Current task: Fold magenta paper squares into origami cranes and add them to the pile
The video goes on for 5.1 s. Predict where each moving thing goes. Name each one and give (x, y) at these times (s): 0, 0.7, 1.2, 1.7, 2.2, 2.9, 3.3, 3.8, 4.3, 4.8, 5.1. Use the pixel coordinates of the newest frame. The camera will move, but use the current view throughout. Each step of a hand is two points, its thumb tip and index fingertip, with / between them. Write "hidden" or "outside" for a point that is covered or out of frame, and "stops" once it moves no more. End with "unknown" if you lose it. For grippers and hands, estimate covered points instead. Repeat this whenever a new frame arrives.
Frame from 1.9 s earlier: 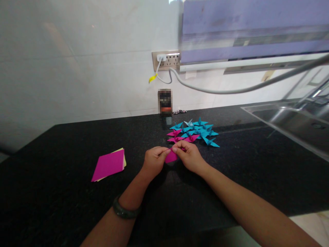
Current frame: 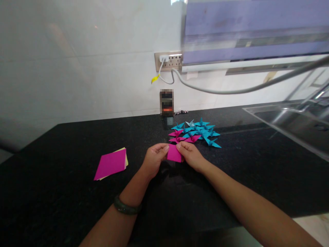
partly folded magenta origami paper: (174, 154) (168, 157) (173, 158) (174, 159) (173, 159) (167, 160) (167, 160) (167, 160) (166, 160) (169, 160) (171, 157)
left hand: (170, 148)/(171, 147) (167, 152)/(169, 151) (172, 154)/(173, 153) (173, 156)/(174, 158) (173, 154)/(173, 156) (171, 153)/(172, 153) (170, 152)/(171, 153) (170, 152)/(171, 151) (169, 149)/(170, 152) (173, 151)/(170, 154) (172, 152)/(171, 154)
right hand: (176, 145)/(179, 152) (170, 159)/(171, 144) (175, 148)/(176, 153) (176, 148)/(175, 151) (176, 147)/(174, 149) (180, 156)/(169, 156) (176, 157)/(168, 156) (177, 156)/(167, 154) (176, 157)/(166, 155) (175, 155)/(172, 155) (175, 154)/(176, 157)

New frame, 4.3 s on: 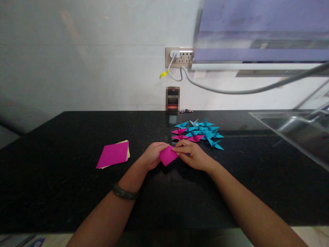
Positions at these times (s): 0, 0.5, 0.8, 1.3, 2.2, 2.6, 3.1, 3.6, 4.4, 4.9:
left hand: (172, 145)/(172, 148) (175, 148)/(172, 151) (175, 148)/(173, 151) (176, 150)/(173, 151) (177, 150)/(173, 151) (175, 149)/(173, 151) (175, 148)/(174, 151) (174, 148)/(173, 151) (173, 148)/(172, 152) (177, 152)/(175, 153)
right hand: (178, 154)/(169, 151) (177, 152)/(174, 151) (177, 151)/(178, 154) (177, 152)/(178, 154) (177, 148)/(179, 153) (177, 150)/(179, 154) (177, 150)/(179, 155) (176, 151)/(178, 156) (184, 150)/(186, 156) (177, 152)/(178, 157)

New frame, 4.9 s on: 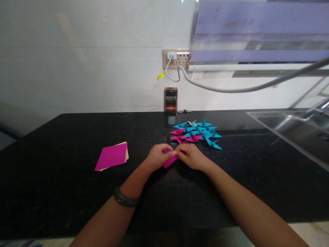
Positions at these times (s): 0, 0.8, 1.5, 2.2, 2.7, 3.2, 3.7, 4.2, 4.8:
partly folded magenta origami paper: (170, 158) (175, 159) (179, 157) (177, 156) (174, 150) (173, 152) (175, 151) (173, 153) (170, 154)
left hand: (175, 152)/(174, 154) (173, 151)/(173, 155) (175, 152)/(173, 158) (177, 153)/(174, 157) (176, 147)/(172, 152) (173, 147)/(172, 142) (175, 149)/(170, 149) (173, 147)/(171, 149) (171, 147)/(170, 148)
right hand: (176, 153)/(177, 157) (175, 148)/(178, 151) (178, 145)/(183, 152) (175, 147)/(179, 152) (175, 146)/(176, 148) (180, 148)/(172, 145) (177, 144)/(178, 147) (180, 148)/(173, 147) (177, 154)/(170, 153)

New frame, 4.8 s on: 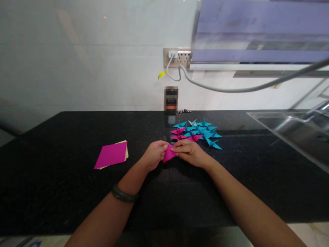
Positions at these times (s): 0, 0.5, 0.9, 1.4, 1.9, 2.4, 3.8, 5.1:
right hand: (177, 153)/(170, 151) (175, 153)/(169, 152) (174, 151)/(168, 146) (173, 154)/(166, 146) (173, 154)/(166, 146) (173, 154)/(166, 147) (175, 148)/(175, 152) (173, 146)/(178, 141)

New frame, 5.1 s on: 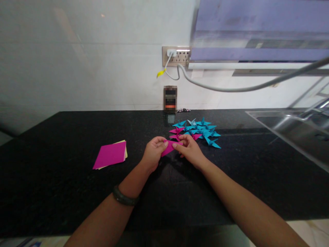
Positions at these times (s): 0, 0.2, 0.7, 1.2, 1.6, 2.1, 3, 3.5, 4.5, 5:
partly folded magenta origami paper: (170, 148) (171, 149) (173, 149) (175, 148) (175, 151) (177, 150) (172, 147) stops
left hand: (171, 144)/(166, 142) (172, 145)/(168, 143) (172, 143)/(168, 148) (175, 146)/(171, 147) (174, 146)/(172, 150) (175, 146)/(174, 151) (170, 141)/(171, 147) stops
right hand: (173, 146)/(177, 141) (172, 147)/(176, 150) (171, 150)/(172, 146) (175, 145)/(178, 151) (175, 144)/(180, 149) (179, 140)/(181, 146) (174, 145)/(175, 145) (174, 146)/(174, 147) stops

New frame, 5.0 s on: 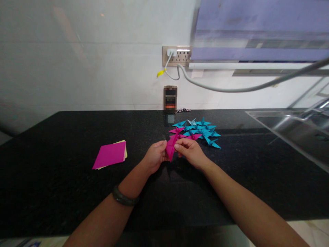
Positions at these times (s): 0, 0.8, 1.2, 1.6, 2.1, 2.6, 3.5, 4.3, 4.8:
partly folded magenta origami paper: (171, 148) (179, 148) (177, 152) (177, 152) (174, 148) (175, 143) (175, 145) (176, 146) (176, 148)
left hand: (169, 140)/(171, 146) (174, 144)/(175, 154) (174, 144)/(173, 156) (175, 143)/(173, 155) (171, 141)/(168, 151) (174, 145)/(170, 149) (178, 154)/(173, 156) (179, 154)/(177, 155) (177, 151)/(176, 158)
right hand: (174, 147)/(175, 149) (176, 149)/(176, 148) (178, 153)/(174, 151) (179, 151)/(175, 150) (178, 140)/(178, 140) (175, 144)/(178, 140) (173, 147)/(175, 147) stops

